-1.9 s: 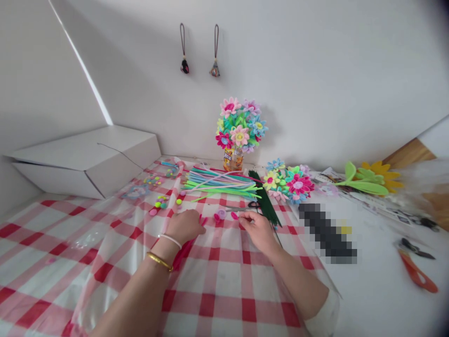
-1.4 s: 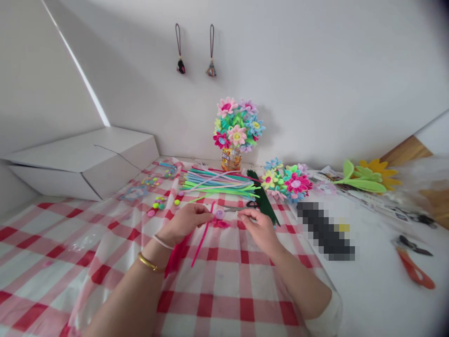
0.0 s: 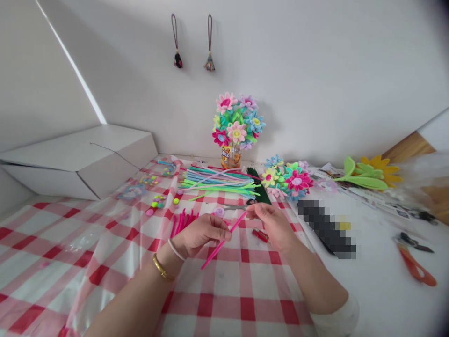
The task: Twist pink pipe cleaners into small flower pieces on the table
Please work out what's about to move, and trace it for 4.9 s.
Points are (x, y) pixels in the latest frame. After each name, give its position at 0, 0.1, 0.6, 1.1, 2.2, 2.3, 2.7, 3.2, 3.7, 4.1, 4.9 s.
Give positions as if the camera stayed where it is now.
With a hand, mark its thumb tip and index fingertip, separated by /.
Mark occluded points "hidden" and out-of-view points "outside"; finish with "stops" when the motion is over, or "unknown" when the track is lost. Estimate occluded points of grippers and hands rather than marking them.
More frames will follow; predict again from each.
pink pipe cleaner: (224, 241) (224, 241) (222, 243) (217, 238) (224, 246) (225, 239) (222, 218) (223, 219) (224, 218) (226, 223) (227, 225)
left hand: (233, 238)/(225, 239) (233, 238)/(225, 239) (232, 240)/(224, 241) (228, 234)/(226, 235) (232, 240)/(225, 243) (232, 234)/(225, 239) (223, 208)/(218, 216) (223, 206)/(220, 217) stops
right hand: (254, 206)/(248, 210) (251, 210)/(247, 211) (248, 213)/(244, 215) (248, 217)/(245, 221) (245, 215)/(243, 217) (247, 214)/(246, 216) (239, 226)/(239, 230) (234, 231)/(234, 235) (235, 227)/(235, 231) (233, 232)/(234, 236) (233, 235)/(235, 237)

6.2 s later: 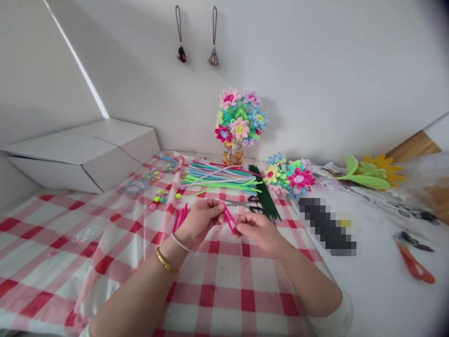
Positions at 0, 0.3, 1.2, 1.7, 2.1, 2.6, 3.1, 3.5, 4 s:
pink pipe cleaner: (229, 219) (227, 218) (226, 238) (227, 233) (232, 224) (227, 230) (225, 235) (235, 229) (237, 217)
left hand: (226, 205)/(224, 211) (224, 203)/(223, 208) (238, 220)/(234, 224) (236, 226)/(234, 224) (235, 225)/(235, 228) (234, 225)/(233, 230) (233, 229)/(231, 234) (233, 230)/(234, 237) (236, 219)/(237, 223)
right hand: (238, 226)/(237, 232) (235, 226)/(235, 230) (237, 224)/(235, 221) (241, 220)/(238, 217) (244, 215)/(242, 214) (242, 223)/(237, 213) (241, 227)/(234, 226) (242, 229)/(239, 215) (244, 217)/(249, 211)

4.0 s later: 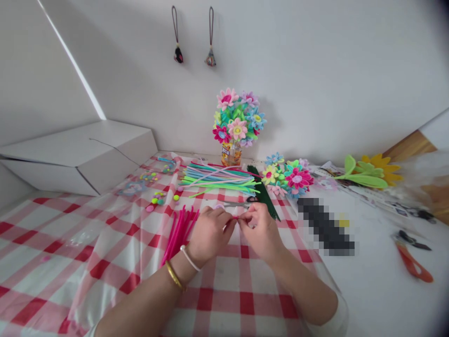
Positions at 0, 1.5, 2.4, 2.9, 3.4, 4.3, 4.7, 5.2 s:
pink pipe cleaner: (236, 218) (234, 218) (232, 219) (235, 218) (233, 232) (234, 225) (234, 230) (239, 226)
left hand: (234, 220)/(235, 224) (238, 218)/(238, 221) (232, 214)/(234, 220) (234, 212)/(236, 217) (238, 233)/(236, 239) (235, 224)/(236, 227) (234, 230)/(234, 231) (237, 229)/(240, 232)
right hand: (242, 219)/(247, 212) (237, 226)/(246, 217) (239, 219)/(239, 217) (239, 217)/(238, 220) (238, 231)/(236, 235) (238, 225)/(232, 226) (240, 231)/(240, 241) (242, 229)/(246, 239)

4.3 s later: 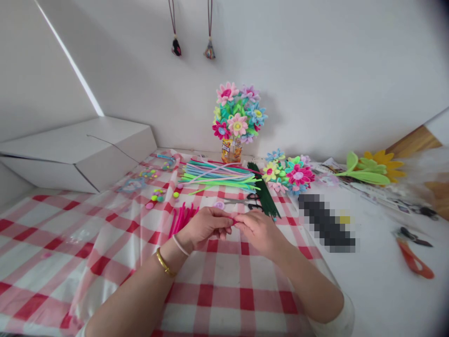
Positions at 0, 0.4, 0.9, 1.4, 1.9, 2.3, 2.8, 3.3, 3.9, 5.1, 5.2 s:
pink pipe cleaner: (234, 222) (234, 227) (239, 223) (235, 219) (239, 215) (235, 215) stops
left hand: (235, 221)/(236, 224) (234, 227)/(234, 228) (237, 226)/(240, 229) (237, 218)/(237, 222) (236, 221)/(240, 220) (237, 218)/(236, 222) (236, 216)/(238, 217) (238, 216)/(237, 219) (234, 212)/(230, 217) (234, 213)/(234, 210) (233, 212)/(232, 210)
right hand: (238, 222)/(232, 223) (240, 228)/(240, 237) (242, 226)/(246, 236) (241, 223)/(238, 224) (242, 214)/(244, 228) (243, 222)/(241, 230) (242, 215)/(242, 224) (242, 213)/(241, 220) (242, 215)/(236, 211) (241, 214)/(240, 210) (241, 214)/(241, 211)

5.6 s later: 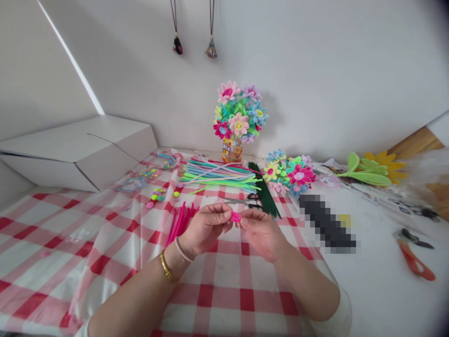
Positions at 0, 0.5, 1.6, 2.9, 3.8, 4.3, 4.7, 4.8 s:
right hand: (243, 220)/(242, 215) (240, 216)/(240, 213) (241, 217)/(241, 220) (237, 218)/(235, 219) (237, 216)/(237, 218) (240, 214)/(238, 219) (238, 217)/(233, 219) (239, 217)/(234, 222)

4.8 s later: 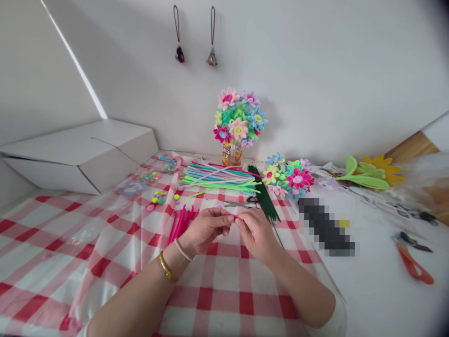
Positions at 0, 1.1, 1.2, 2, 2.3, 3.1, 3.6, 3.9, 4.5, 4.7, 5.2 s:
left hand: (234, 217)/(232, 220) (232, 214)/(232, 218) (232, 214)/(233, 219) (234, 216)/(233, 215) (233, 219)/(232, 217) (230, 210)/(229, 217) (231, 211)/(234, 208) (230, 212)/(233, 211) (234, 217)/(234, 216) stops
right hand: (238, 220)/(233, 225) (240, 218)/(239, 222) (240, 218)/(239, 223) (238, 216)/(237, 217) (237, 218)/(237, 221) (237, 217)/(235, 220) (240, 215)/(240, 220) (242, 211)/(236, 213) (242, 215)/(238, 215) stops

